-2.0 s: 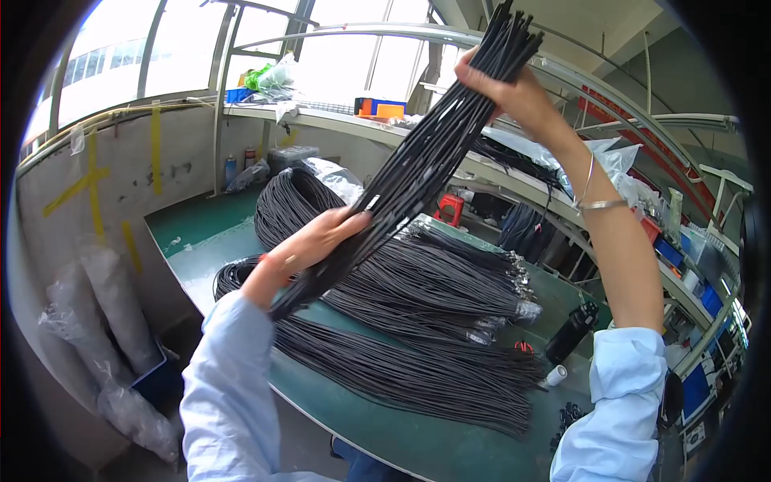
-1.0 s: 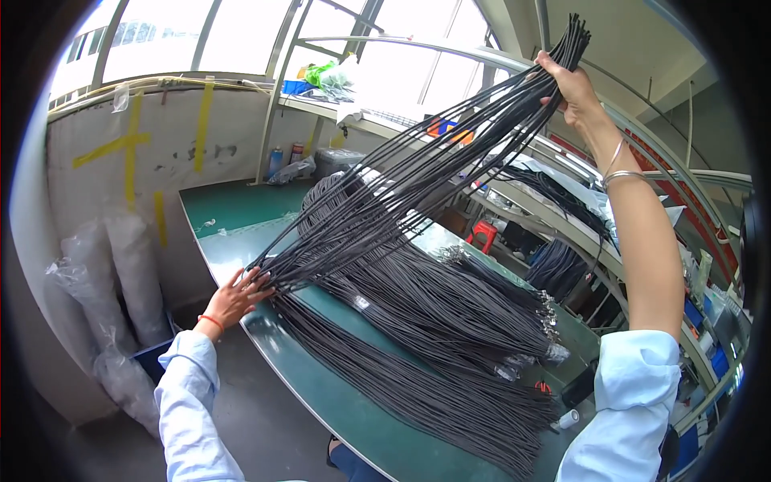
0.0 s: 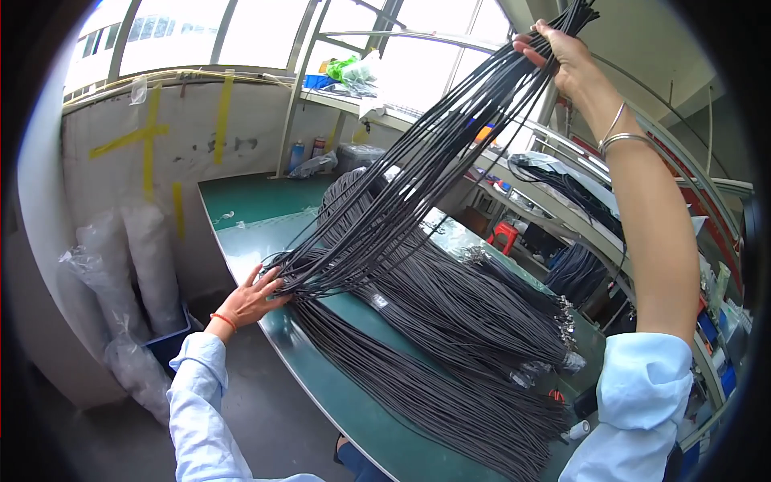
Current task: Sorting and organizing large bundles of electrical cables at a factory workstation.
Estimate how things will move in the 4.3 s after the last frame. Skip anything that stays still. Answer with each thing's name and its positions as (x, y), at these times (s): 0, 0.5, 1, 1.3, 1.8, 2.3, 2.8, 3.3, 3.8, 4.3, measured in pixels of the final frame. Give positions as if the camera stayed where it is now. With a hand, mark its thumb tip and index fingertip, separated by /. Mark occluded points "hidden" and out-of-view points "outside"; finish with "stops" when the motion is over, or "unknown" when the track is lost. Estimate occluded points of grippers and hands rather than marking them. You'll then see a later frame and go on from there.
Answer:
black cable bundle with two tape bands: (379, 217) (387, 203) (369, 227) (348, 221) (353, 230) (384, 359) (376, 389) (401, 401) (425, 419) (425, 419)
left hand: (279, 303)/(284, 292) (325, 261)/(325, 247) (306, 294)/(308, 282) (285, 286)/(285, 273) (280, 290)/(286, 274) (247, 296)/(248, 277) (311, 333)/(318, 325) (347, 377)/(357, 343) (377, 432)/(392, 401) (378, 439)/(395, 408)
right hand: (538, 15)/(530, 26) outside/(534, 8) (558, 59)/(548, 71) (598, 113)/(587, 123) (646, 217)/(634, 225) (661, 332)/(647, 334) (543, 478)/(537, 474) (577, 479)/(566, 463) (577, 475)/(576, 467) (568, 431)/(576, 414)

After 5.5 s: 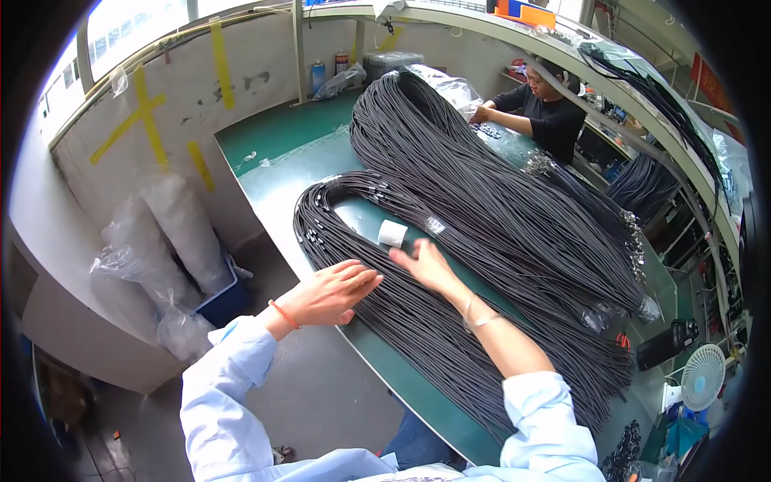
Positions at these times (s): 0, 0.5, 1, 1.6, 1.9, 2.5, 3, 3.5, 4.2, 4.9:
black cable bundle with two tape bands: (416, 325) (459, 330) (460, 342) (454, 345) (438, 342) (448, 334) (441, 324) (464, 303) (456, 319) (458, 310)
small roll of clear wrapping tape: (392, 234) (392, 234) (392, 234) (392, 234) (392, 234) (390, 228) (389, 229) (384, 234) (354, 286) (356, 276)
left hand: (351, 311)/(384, 274) (375, 291)/(396, 271) (366, 282)/(371, 281) (377, 268)/(377, 270) (374, 260)/(377, 265) (391, 236)/(391, 226) (394, 231)/(393, 224) (394, 246)/(393, 237) (355, 292)/(377, 277) (376, 287)/(389, 273)
right hand: (389, 258)/(419, 241) (410, 303)/(418, 283) (389, 307)/(397, 287) (383, 312)/(398, 284) (381, 315)/(397, 286) (395, 302)/(399, 288) (398, 302)/(397, 289) (414, 273)/(414, 253) (397, 287)/(383, 276) (414, 278)/(404, 261)

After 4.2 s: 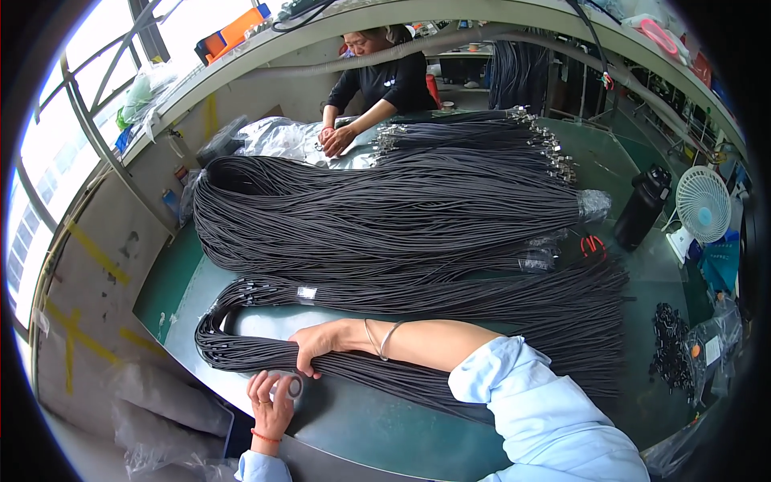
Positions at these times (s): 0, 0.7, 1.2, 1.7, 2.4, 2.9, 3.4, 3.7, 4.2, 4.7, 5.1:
small roll of clear wrapping tape: (287, 387) (274, 385) (258, 324) (289, 379) (289, 393) (289, 403) (256, 349) (293, 390) (252, 328) (269, 359) (283, 383)
left hand: (289, 393)/(290, 375) (292, 385)/(290, 371) (268, 341)/(254, 311) (310, 397)/(307, 380) (287, 356)/(287, 345) (287, 411)/(282, 391) (284, 362)/(276, 347) (304, 402)/(292, 379) (262, 342)/(244, 318) (302, 403)/(300, 390) (287, 389)/(272, 372)
right hand: (307, 375)/(294, 371) (321, 354)/(304, 344) (312, 367)/(295, 353) (317, 371)/(310, 367) (312, 367)/(299, 352) (323, 377)/(307, 368) (321, 366)/(303, 351) (309, 382)/(297, 377) (315, 378)/(303, 365) (319, 366)/(304, 356) (327, 381)/(313, 371)

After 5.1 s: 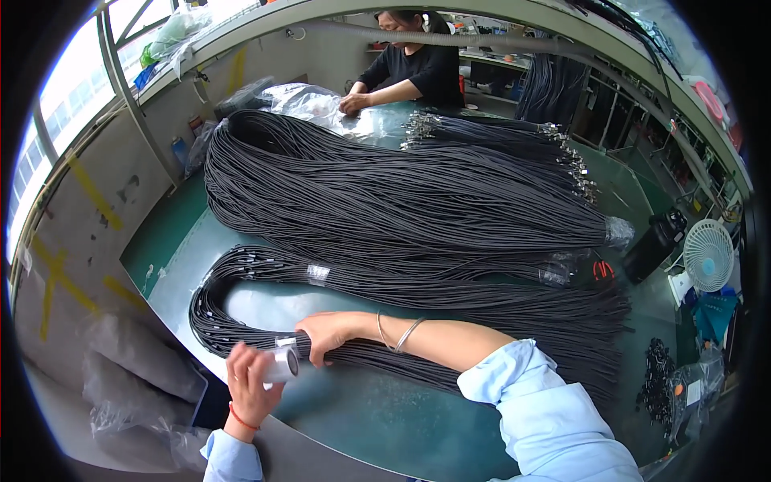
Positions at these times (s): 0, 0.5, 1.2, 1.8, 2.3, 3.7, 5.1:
black cable bundle with two tape bands: (379, 358) (382, 367) (415, 368) (429, 378) (427, 351) (387, 358) (378, 377)
small roll of clear wrapping tape: (279, 365) (317, 308) (627, 285) (636, 297) stops
left hand: (277, 370)/(267, 351) (329, 319)/(307, 293) (279, 308)/(272, 330) (312, 358)/(292, 356) (329, 323)/(317, 326) (301, 352)/(306, 343) (254, 364)/(279, 352)
right hand: (322, 367)/(306, 354) (311, 316)/(319, 300) (623, 287)/(635, 272) (635, 290)/(648, 275) (575, 273)/(573, 255) (310, 354)/(323, 346) (291, 325)/(302, 311)

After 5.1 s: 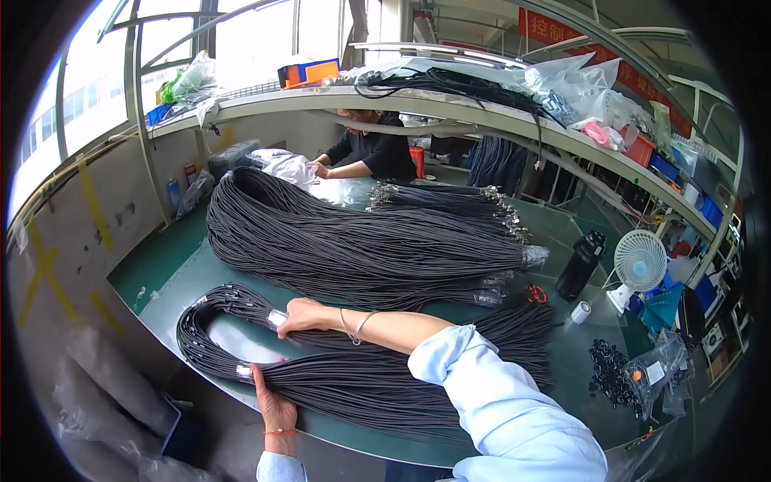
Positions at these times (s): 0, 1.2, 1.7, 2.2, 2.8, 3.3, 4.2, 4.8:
black cable bundle with two tape bands: (355, 386) (386, 380) hidden hidden hidden hidden hidden hidden
black cable bundle with plastic-wrapped end: (343, 241) (343, 241) (343, 241) (343, 241) (343, 241) (343, 241) (343, 241) (359, 240)

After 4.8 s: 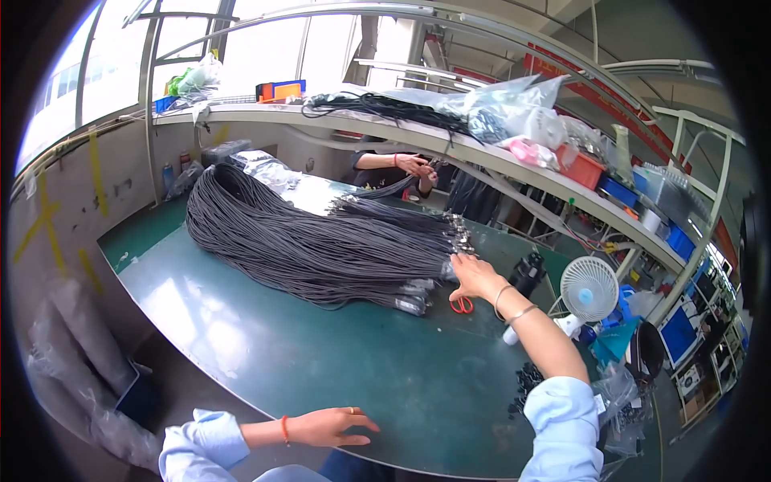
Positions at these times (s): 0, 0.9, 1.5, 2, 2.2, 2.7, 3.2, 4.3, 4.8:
black cable bundle with plastic-wrapped end: (313, 241) (274, 258) (294, 259) (268, 251) (262, 279) (271, 253) (259, 267) (261, 277) (267, 272)
left hand: (365, 448)/(377, 435) (224, 241)/(213, 243) (215, 189)/(187, 188) (177, 217)/(166, 203) (172, 244)/(153, 227) (186, 214)/(182, 204) (148, 294)/(139, 285) (229, 321)/(219, 301) (217, 335)/(215, 313)
right hand: (451, 299)/(453, 261) (414, 363)/(416, 318) (393, 377)/(401, 341) (409, 380)/(416, 342) (426, 374)/(432, 335) (326, 355)/(320, 320) (307, 319)/(298, 295) (250, 296)/(233, 293) (292, 231)/(277, 222)

